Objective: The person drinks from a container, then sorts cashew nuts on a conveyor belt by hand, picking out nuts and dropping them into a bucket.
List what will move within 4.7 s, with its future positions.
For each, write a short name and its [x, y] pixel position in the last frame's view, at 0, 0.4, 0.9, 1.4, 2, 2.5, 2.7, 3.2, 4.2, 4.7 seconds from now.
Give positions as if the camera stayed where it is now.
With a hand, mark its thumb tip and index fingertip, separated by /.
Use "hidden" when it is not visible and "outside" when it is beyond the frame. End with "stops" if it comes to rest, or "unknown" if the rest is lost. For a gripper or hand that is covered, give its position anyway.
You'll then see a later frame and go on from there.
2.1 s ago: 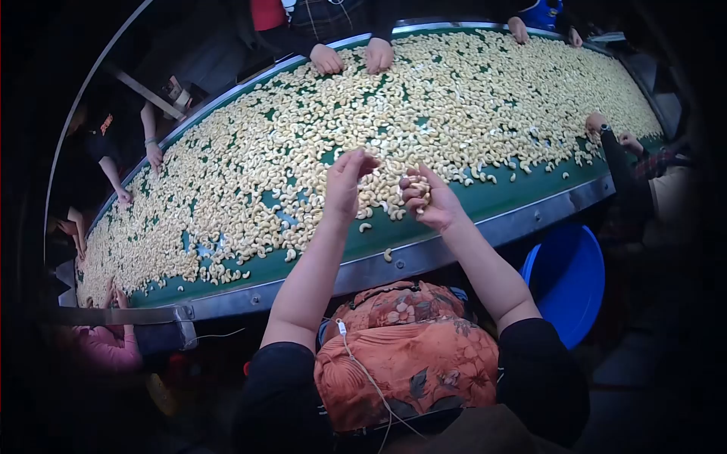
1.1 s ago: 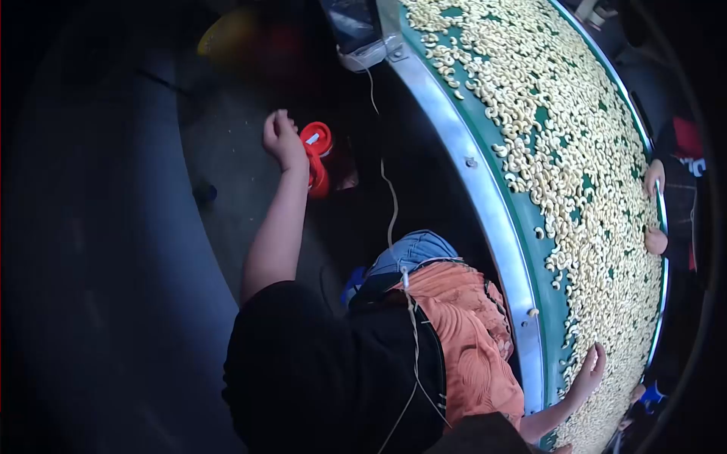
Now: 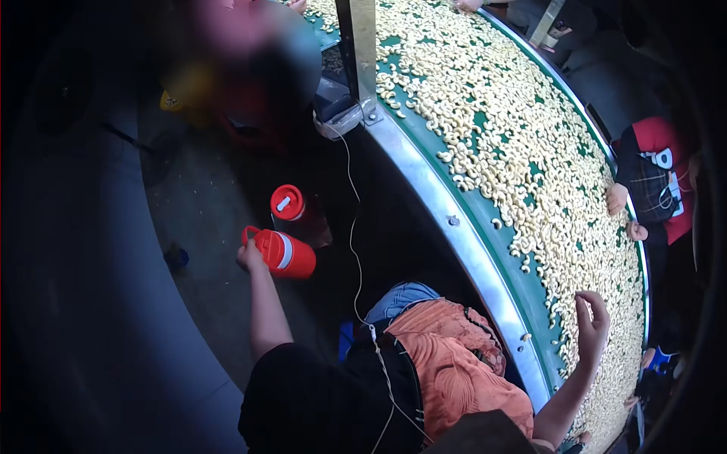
red insulated jug with white rim: [290, 257] [323, 368] [519, 401] [556, 423] outside outside [559, 441] [553, 441] [582, 453] [585, 450]
red jug lid: [268, 249] [271, 342] [498, 430] [567, 440] outside outside outside [590, 439] hidden hidden
left hand: [251, 238]/[253, 242] [195, 268]/[196, 274] outside [593, 445]/[611, 430] outside outside outside/[581, 452] [571, 451]/[595, 430] unknown
right hand: [579, 302]/[579, 298] outside outside [580, 368]/[567, 357] [572, 396]/[557, 390] [577, 405]/[562, 400] [579, 408]/[565, 403] [581, 423]/[571, 416] unknown

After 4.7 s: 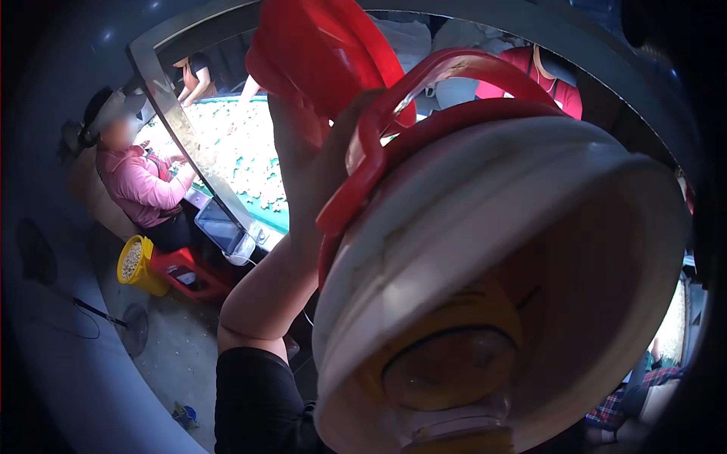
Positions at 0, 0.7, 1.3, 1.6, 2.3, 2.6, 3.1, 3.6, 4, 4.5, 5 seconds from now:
red insulated jug with white rim: [500, 278] [503, 242] [494, 229] [497, 237] [487, 208] [484, 212] [473, 219] [480, 200] [492, 231] [479, 286] [510, 351]
red jug lid: [327, 59] [340, 34] [324, 31] [321, 29] [335, 29] [334, 30] [306, 29] [322, 19] [337, 33] [389, 190] [454, 263]
left hand: [378, 101]/[305, 45] [406, 58]/[335, 7] [388, 48]/[323, 3] [385, 53]/[327, 8] [395, 53]/[340, 10] [393, 51]/[339, 13] [363, 47]/[314, 10] [377, 39]/[325, 3] [391, 69]/[335, 18] [413, 215]/[392, 182] [473, 307]/[445, 260]

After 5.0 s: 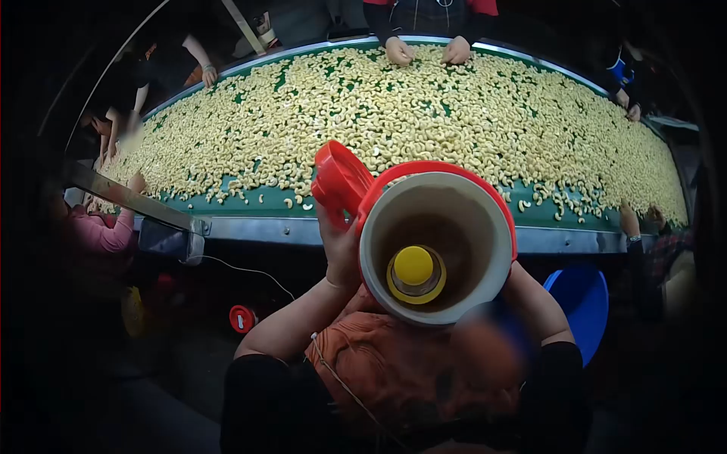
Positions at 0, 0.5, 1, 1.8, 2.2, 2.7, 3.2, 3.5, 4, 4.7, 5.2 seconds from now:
red insulated jug with white rim: [436, 244] [456, 262] [468, 271] [503, 260] [521, 247] [507, 235] outside [396, 411] [384, 369] [665, 276] hidden
red jug lid: [338, 182] [437, 230] [467, 223] [499, 212] [516, 197] [509, 183] outside [382, 416] [373, 375] [665, 277] hidden
left hand: [367, 215]/[336, 181] [449, 296]/[487, 196] [538, 238]/[509, 187] [574, 211]/[559, 179] [508, 201]/[497, 193] [643, 308]/[639, 258] [334, 422]/[310, 415] [335, 394]/[337, 395] [348, 371]/[344, 369] [444, 326]/[429, 319] [557, 157]/[553, 157]
right hand: [485, 202]/[430, 213] [482, 193]/[439, 207] [495, 195]/[459, 205] [526, 198]/[499, 205] [549, 190]/[520, 192] [550, 169]/[517, 175] [577, 163]/[557, 165] [587, 169]/[569, 171] [602, 211]/[594, 209] [680, 275]/[676, 274] unknown

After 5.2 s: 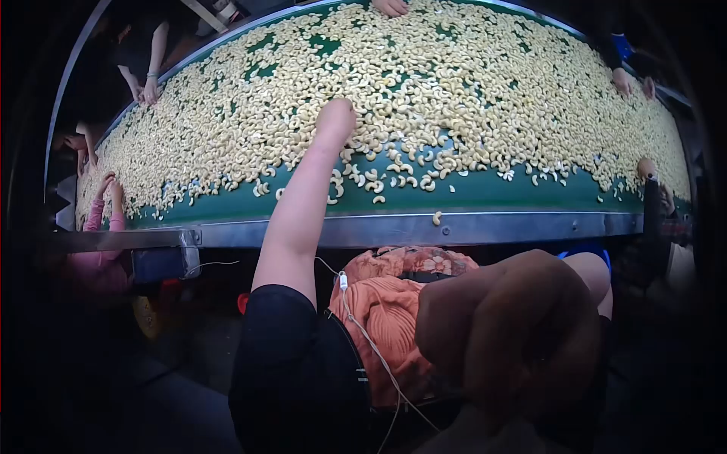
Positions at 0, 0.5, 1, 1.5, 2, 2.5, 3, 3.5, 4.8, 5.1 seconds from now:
left hand: [351, 114]/[350, 115] [429, 108]/[430, 108] [455, 107]/[453, 111] [474, 127]/[473, 127] [464, 124]/[463, 121] [504, 144]/[499, 141] [502, 114]/[497, 112] [548, 124]/[544, 124] [589, 152]/[586, 155] [593, 149]/[589, 145]
right hand: [567, 416]/[506, 412] [495, 257]/[484, 259] [506, 116]/[504, 116] [484, 119]/[477, 114] [519, 148]/[520, 146] [518, 137]/[516, 140] [556, 154]/[554, 157] [567, 142]/[565, 141] [588, 195]/[587, 194] [622, 184]/[621, 192]

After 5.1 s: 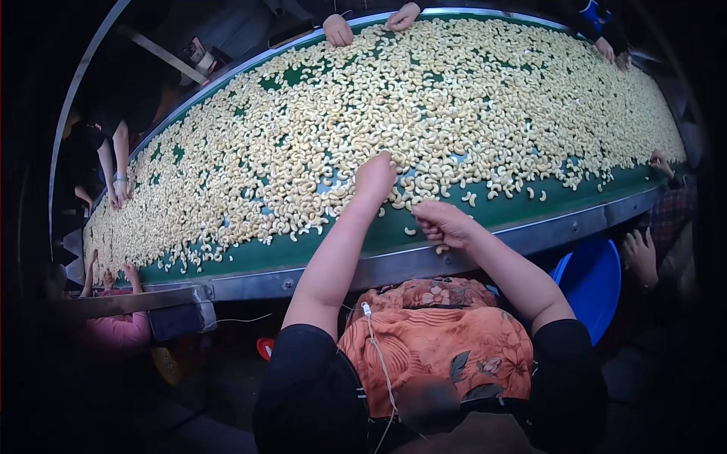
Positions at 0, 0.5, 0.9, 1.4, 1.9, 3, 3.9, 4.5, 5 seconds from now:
left hand: [392, 168]/[387, 165] [397, 179]/[395, 179] [409, 199]/[403, 197] [473, 174]/[471, 164] [494, 161]/[489, 153] [564, 156]/[560, 155] [590, 161]/[586, 165] [572, 122]/[567, 122] [567, 99]/[564, 98]
right hand: [415, 209]/[421, 218] [415, 175]/[416, 176] [473, 168]/[475, 173] [506, 176]/[502, 173] [516, 173]/[515, 173] [595, 153]/[592, 152] [596, 138]/[596, 144] [603, 148]/[601, 147] [598, 145]/[599, 144]

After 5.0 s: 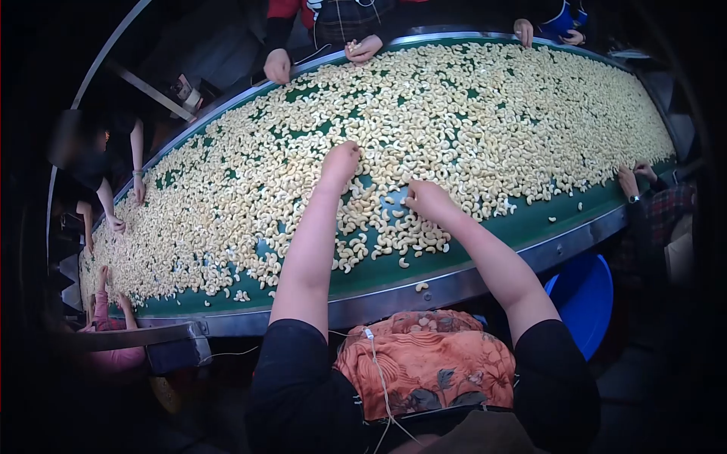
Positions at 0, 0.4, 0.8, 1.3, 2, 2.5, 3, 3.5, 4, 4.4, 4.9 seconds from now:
handful of cashew nuts: hidden [461, 181] [460, 176] hidden hidden [541, 188] [613, 182] [632, 270] hidden hidden hidden
left hand: [357, 154]/[355, 154] [365, 155]/[365, 160] [408, 153]/[411, 162] [442, 169]/[440, 175] [456, 147]/[457, 150] [497, 147]/[500, 151] [509, 158]/[506, 155] [527, 143]/[526, 142] [551, 141]/[548, 140] [555, 150]/[552, 152] [543, 137]/[537, 136]
right hand: [407, 202]/[415, 199] [449, 164]/[449, 168] [455, 170]/[457, 170] [480, 152]/[480, 151] [500, 160]/[504, 158] [536, 168]/[527, 172] [614, 163]/[615, 166] [639, 257]/[636, 262] [652, 219]/[650, 219] [595, 160]/[591, 156] [588, 170]/[585, 170]

